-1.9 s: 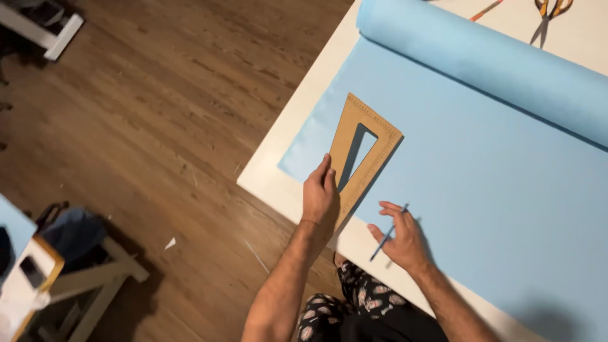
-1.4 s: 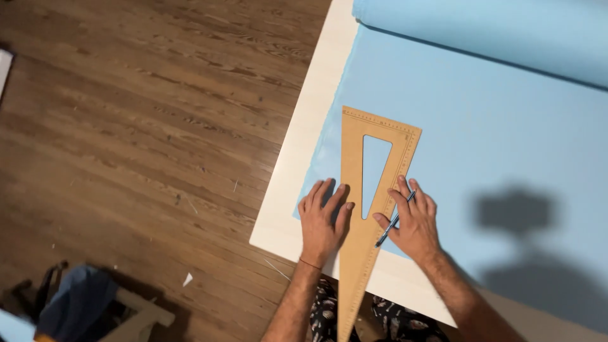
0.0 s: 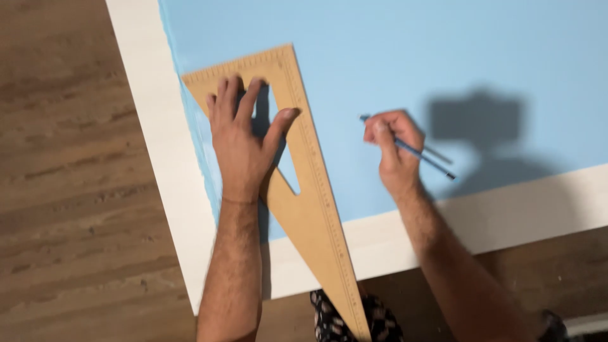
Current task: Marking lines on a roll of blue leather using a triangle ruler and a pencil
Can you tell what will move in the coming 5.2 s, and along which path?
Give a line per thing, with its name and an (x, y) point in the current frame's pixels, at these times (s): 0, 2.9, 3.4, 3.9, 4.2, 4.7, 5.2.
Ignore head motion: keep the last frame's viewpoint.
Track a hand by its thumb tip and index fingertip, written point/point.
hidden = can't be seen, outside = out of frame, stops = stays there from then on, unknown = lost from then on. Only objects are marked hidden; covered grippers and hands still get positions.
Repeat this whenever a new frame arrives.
wooden triangle ruler: (290, 171) hidden hidden hidden (290, 161) (280, 144) (281, 125)
blue and black pencil: (409, 147) (385, 170) (387, 168) (387, 162) (398, 108) outside (326, 11)
right hand: (380, 121)/(371, 128) (360, 151)/(358, 146) (362, 149)/(359, 146) (366, 144)/(363, 140) (368, 92)/(367, 85) (306, 23)/(299, 26) (296, 26)/(290, 28)

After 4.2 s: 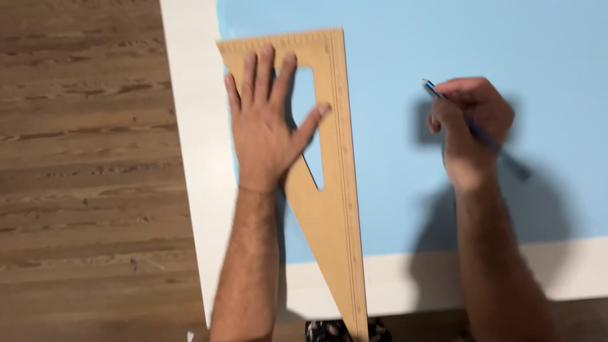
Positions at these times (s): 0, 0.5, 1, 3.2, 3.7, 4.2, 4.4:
wooden triangle ruler: (318, 166) (312, 140) (319, 117) hidden hidden (271, 167) (265, 159)
blue and black pencil: (475, 128) outside (402, 1) hidden hidden hidden outside
left hand: (328, 109)/(290, 56) (334, 102)/(289, 42) (335, 99)/(290, 40) unknown
right hand: (437, 101)/(437, 92) (375, 12)/(365, 16) (363, 14)/(355, 15) unknown

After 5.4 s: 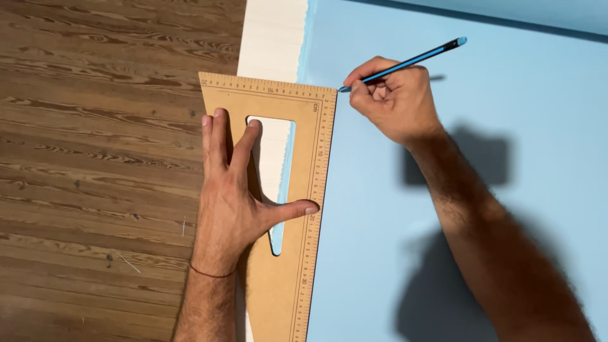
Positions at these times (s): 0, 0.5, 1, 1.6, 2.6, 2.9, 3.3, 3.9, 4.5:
wooden triangle ruler: (283, 228) (279, 231) (144, 303) outside outside outside outside (457, 324) (453, 325)
blue and black pencil: (403, 65) (467, 58) outside outside outside outside outside outside outside
left hand: (315, 210)/(256, 123) (309, 213)/(241, 123) (94, 279)/(60, 287) outside/(440, 318) outside/(488, 266) outside/(482, 266) outside/(483, 273) outside/(475, 257) outside/(473, 257)
right hand: (357, 84)/(349, 89) (411, 65)/(400, 61) outside outside outside outside outside (569, 119)/(558, 115) (566, 120)/(556, 118)

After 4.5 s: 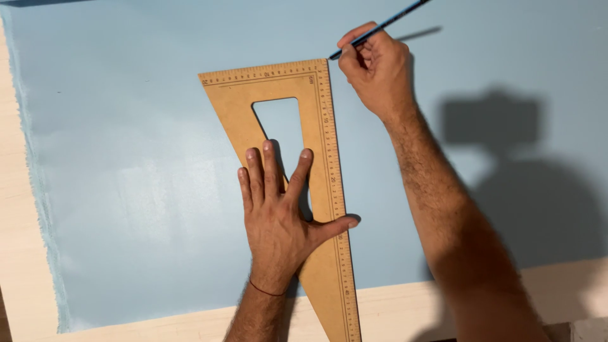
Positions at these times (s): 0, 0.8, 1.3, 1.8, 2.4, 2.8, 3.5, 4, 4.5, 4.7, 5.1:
wooden triangle ruler: (307, 198) (365, 209) (348, 216) (348, 214) (349, 212) (339, 198) (329, 193) stops
blue and black pencil: (380, 27) (601, 247) (520, 228) (519, 221) (528, 223) (530, 132) (411, 38) (413, 37) (407, 42) (410, 37) (530, 124)
left hand: (359, 221)/(307, 151) (417, 227)/(358, 153) (393, 221)/(341, 158) (392, 219)/(340, 159) (393, 219)/(341, 157) (387, 223)/(332, 151) (383, 216)/(329, 149) (382, 215)/(330, 149) (381, 215)/(329, 148) (381, 214)/(328, 148) (376, 211)/(331, 151)
right hand: (350, 49)/(344, 50) (569, 233)/(603, 214) (488, 219)/(515, 202) (489, 213)/(514, 196) (503, 210)/(524, 194) (507, 118)/(508, 85) (376, 46)/(370, 46) (376, 46)/(372, 45) (376, 45)/(371, 44) (375, 44)/(370, 43) (504, 96)/(504, 88)

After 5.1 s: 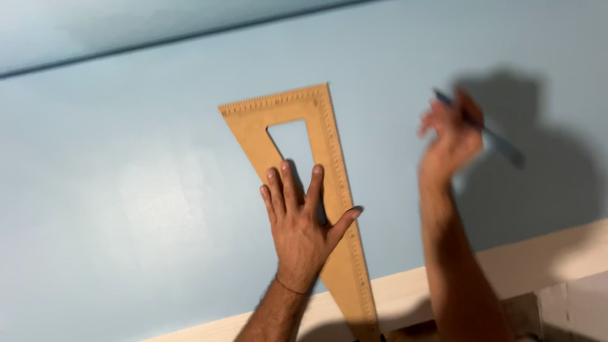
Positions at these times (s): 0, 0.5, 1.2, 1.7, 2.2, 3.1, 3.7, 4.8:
wooden triangle ruler: (320, 204) (330, 208) (335, 220) (334, 222) (330, 218) (322, 209) (323, 213) (324, 250)
blue and black pencil: (479, 127) (518, 178) (452, 190) (453, 184) (424, 99) (372, 76) (437, 99) (435, 244)
left hand: (361, 213)/(317, 167) (367, 207)/(323, 169) (369, 218)/(326, 179) (368, 219)/(326, 180) (364, 224)/(322, 181) (361, 217)/(317, 177) (361, 220)/(319, 180) (360, 250)/(323, 209)
right hand: (455, 107)/(455, 99) (505, 164)/(508, 147) (429, 182)/(441, 161) (434, 181)/(442, 159) (388, 84)/(385, 75) (342, 93)/(334, 94) (403, 95)/(396, 93) (428, 195)/(427, 199)

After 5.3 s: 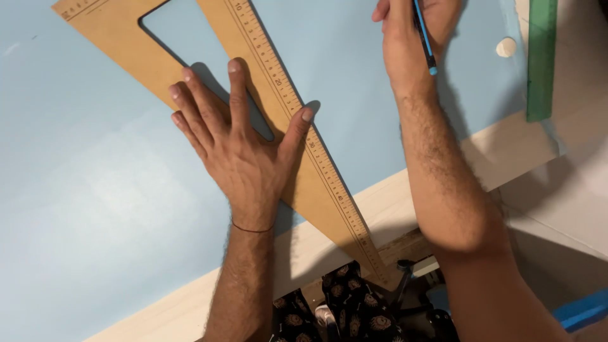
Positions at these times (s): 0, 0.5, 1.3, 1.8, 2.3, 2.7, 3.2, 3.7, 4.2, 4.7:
wooden triangle ruler: (266, 119) (270, 117) (253, 108) (242, 103) (239, 105) (244, 110) (230, 137) (235, 135) (259, 143) (261, 139)
blue and black pencil: (422, 28) (423, 24) outside outside outside outside (449, 50) (375, 154) (400, 187) (424, 177)
left hand: (312, 109)/(231, 67) (316, 109)/(236, 65) (307, 102)/(224, 55) (300, 98)/(220, 51) (297, 97)/(216, 49) (302, 103)/(221, 56) (290, 126)/(209, 79) (293, 125)/(207, 80) (302, 121)/(228, 87) (304, 121)/(231, 85)
right hand: outside/(383, 23) outside/(384, 12) outside outside outside outside (410, 29)/(402, 16) (357, 139)/(355, 128) (375, 157)/(378, 151) (410, 155)/(403, 143)

